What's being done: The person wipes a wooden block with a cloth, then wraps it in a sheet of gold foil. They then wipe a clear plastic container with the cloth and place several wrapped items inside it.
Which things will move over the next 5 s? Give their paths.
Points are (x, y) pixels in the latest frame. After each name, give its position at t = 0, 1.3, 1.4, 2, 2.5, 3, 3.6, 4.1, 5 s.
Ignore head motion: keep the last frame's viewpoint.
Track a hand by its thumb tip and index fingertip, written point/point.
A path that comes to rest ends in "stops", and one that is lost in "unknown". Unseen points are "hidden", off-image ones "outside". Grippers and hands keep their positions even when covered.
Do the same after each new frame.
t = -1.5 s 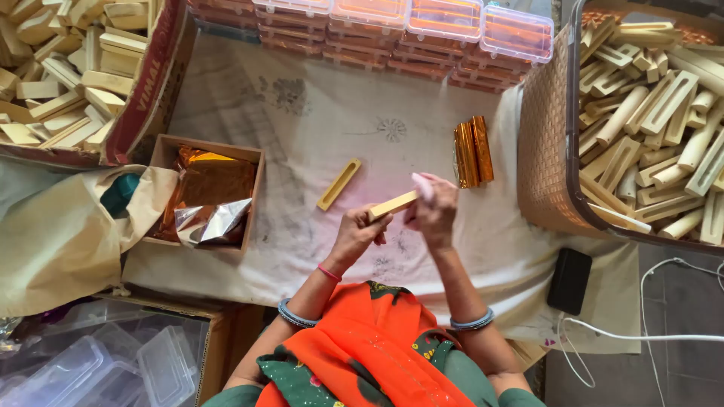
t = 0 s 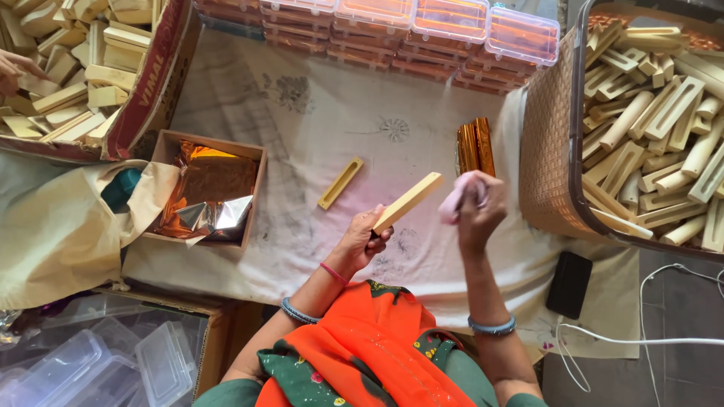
pale wooden block with holes: (406, 203) (405, 217) (409, 218) (376, 204) (356, 184) (337, 179) (339, 176) (341, 178) (390, 205)
grooved yellowish wooden block: (340, 183) (340, 183) (340, 183) (340, 183) (340, 183) (342, 186) hidden hidden (389, 209)
pink cloth: (462, 197) (422, 219) (430, 215) (411, 237) (515, 234) (509, 247) stops
left hand: (379, 205)/(392, 214) (388, 218)/(398, 237) (393, 219)/(405, 234) (357, 205)/(366, 217) (349, 204)/(337, 189) (330, 199)/(320, 187) (335, 197)/(323, 186) (334, 199)/(326, 189) (355, 222)/(351, 197)
right hand: (476, 179)/(475, 178) (421, 209)/(432, 189) (430, 204)/(436, 189) (410, 244)/(408, 229) (489, 244)/(516, 228) (464, 252)/(477, 241) (466, 252)/(478, 241) (467, 250)/(479, 240) (411, 218)/(406, 188)

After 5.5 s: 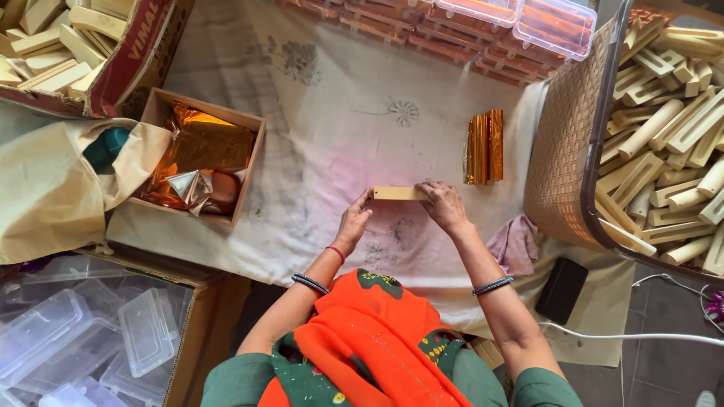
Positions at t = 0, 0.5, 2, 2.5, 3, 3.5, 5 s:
pale wooden block with holes: (402, 192) (401, 193) (409, 158) (401, 158) (406, 162) (412, 159) (404, 162)
grooved yellowish wooden block: (402, 198) (401, 198) (407, 165) (400, 166) (403, 169) (410, 165) (402, 167)
gold and silver foil sheet: (200, 172) (200, 172) (200, 172) (200, 172) (200, 172) (200, 172) (186, 183)
left hand: (369, 212)/(369, 187) (370, 211)/(368, 188) (353, 223)/(357, 208) (344, 224)/(347, 210) (345, 231)/(350, 217) (348, 226)/(359, 217) (194, 165)/(195, 168)
right hand: (422, 203)/(416, 186) (420, 203)/(414, 185) (420, 176)/(422, 158) (435, 209)/(447, 181) (423, 181)/(433, 150) (428, 177)/(433, 155) (447, 218)/(459, 209)

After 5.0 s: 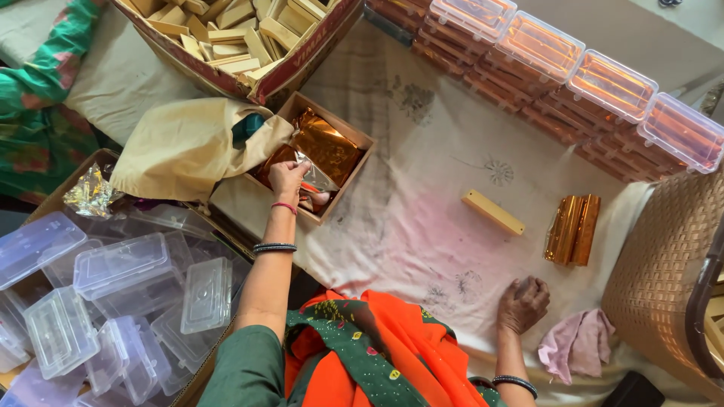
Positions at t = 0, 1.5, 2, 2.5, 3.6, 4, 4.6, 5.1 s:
gold and silver foil sheet: (316, 170) (322, 168) (319, 173) (319, 162) (390, 199) (425, 229) (441, 234) (450, 242)
left hand: (309, 162)/(307, 165) (321, 156)/(316, 164) (315, 155)/(312, 162) (314, 132)/(313, 139) (427, 194)/(424, 202) (451, 270)/(456, 226) (437, 224)/(444, 225) (442, 232)/(448, 234)
right hand: (516, 280)/(530, 276) (470, 239)/(480, 230) (335, 210)/(337, 187) (353, 204)/(361, 182) (430, 228)/(432, 211) (476, 243)/(468, 239) (482, 252)/(470, 243) (501, 264)/(463, 247)

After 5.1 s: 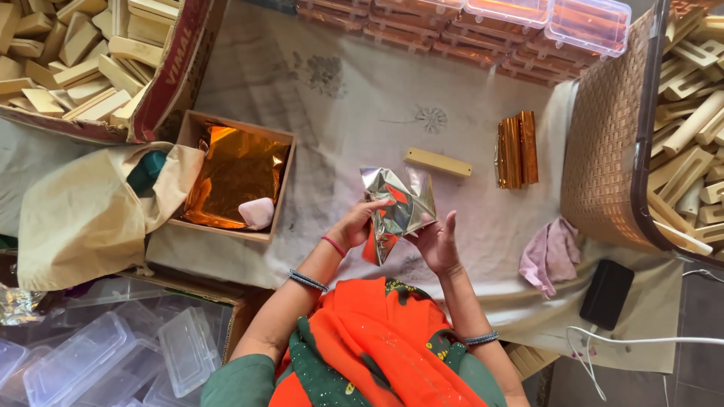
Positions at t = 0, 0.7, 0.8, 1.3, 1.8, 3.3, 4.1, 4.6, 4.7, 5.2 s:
pale wooden block with holes: (439, 162) (439, 162) (439, 162) (439, 162) (439, 162) (439, 162) (429, 158) (440, 162) (454, 160) (404, 176)
grooved yellowish wooden block: (438, 167) (438, 167) (438, 167) (438, 167) (438, 167) (438, 167) (427, 163) (438, 169) (451, 165) (402, 181)
gold and silver foil sheet: (396, 209) (399, 217) (396, 223) (405, 210) (402, 223) (397, 205) (399, 212) stops
left hand: (386, 199)/(394, 198) (381, 225)/(379, 218) (375, 227)/(375, 226) (377, 214)/(375, 212) (375, 215)/(373, 213) (394, 203)/(400, 188) (402, 232)/(400, 193) stops
right hand: (452, 211)/(412, 206) (422, 224)/(419, 225) (423, 222)/(419, 222) (422, 227)/(420, 224) (441, 219)/(452, 203) (381, 205)/(390, 180) (441, 179)/(450, 153) (455, 177)/(453, 156) (462, 180)/(465, 159) (419, 191)/(416, 172)

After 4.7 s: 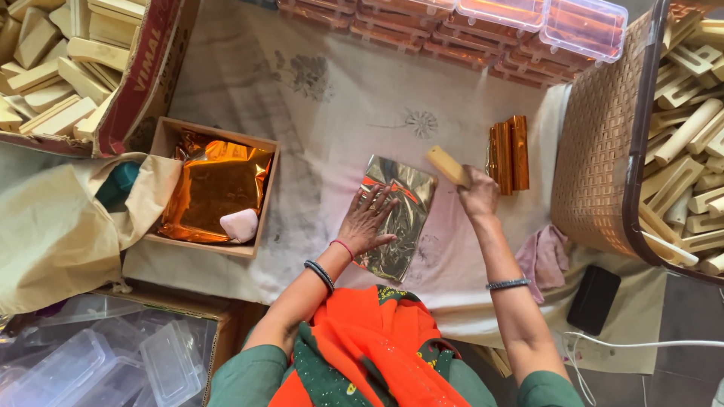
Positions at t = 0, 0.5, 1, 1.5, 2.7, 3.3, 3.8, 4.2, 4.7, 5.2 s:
pale wooden block with holes: (449, 167) (397, 182) (390, 184) (391, 186) (408, 182) (406, 183) (411, 164) stops
grooved yellowish wooden block: (446, 172) (395, 188) (388, 191) (389, 193) (406, 187) (403, 187) (407, 171) stops
gold and silver foil sheet: (395, 218) (394, 220) (392, 217) (393, 218) (408, 194) stops
left hand: (395, 238)/(395, 198) (395, 239)/(393, 198) (385, 251)/(387, 213) (385, 251)/(387, 214) (394, 249)/(395, 212) stops
right hand: (457, 186)/(460, 165) (412, 197)/(410, 178) (406, 200)/(403, 177) (403, 203)/(402, 178) (434, 161)/(439, 155) (408, 194)/(415, 177) (422, 176)/(427, 160) (421, 178)/(424, 161) stops

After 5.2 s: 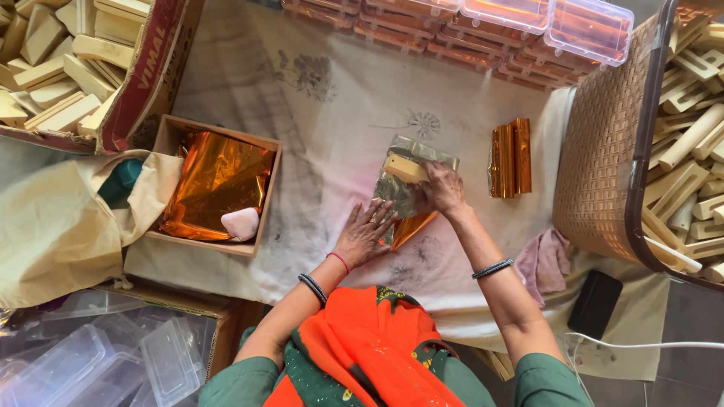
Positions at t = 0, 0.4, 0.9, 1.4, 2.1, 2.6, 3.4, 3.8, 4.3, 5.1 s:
gold and silver foil sheet: (412, 194) (412, 195) (413, 199) (411, 198) (411, 199) (411, 203) (406, 207) (403, 205) (409, 206) (409, 210)
left hand: (391, 250)/(396, 213) (391, 250)/(395, 213) (392, 251)/(396, 214) (392, 251)/(396, 214) (392, 251)/(396, 214) (391, 251)/(396, 214) (391, 168)/(411, 146) (380, 172)/(390, 159) (390, 188)/(411, 170) (391, 195)/(413, 173)
right hand: (420, 183)/(421, 163) (419, 183)/(419, 160) (415, 178)/(422, 157) (414, 184)/(411, 157) (437, 160)/(447, 140) (435, 167)/(438, 162) (426, 190)/(431, 179) (433, 191)/(431, 177) (437, 196)/(436, 179) (437, 184)/(444, 169)

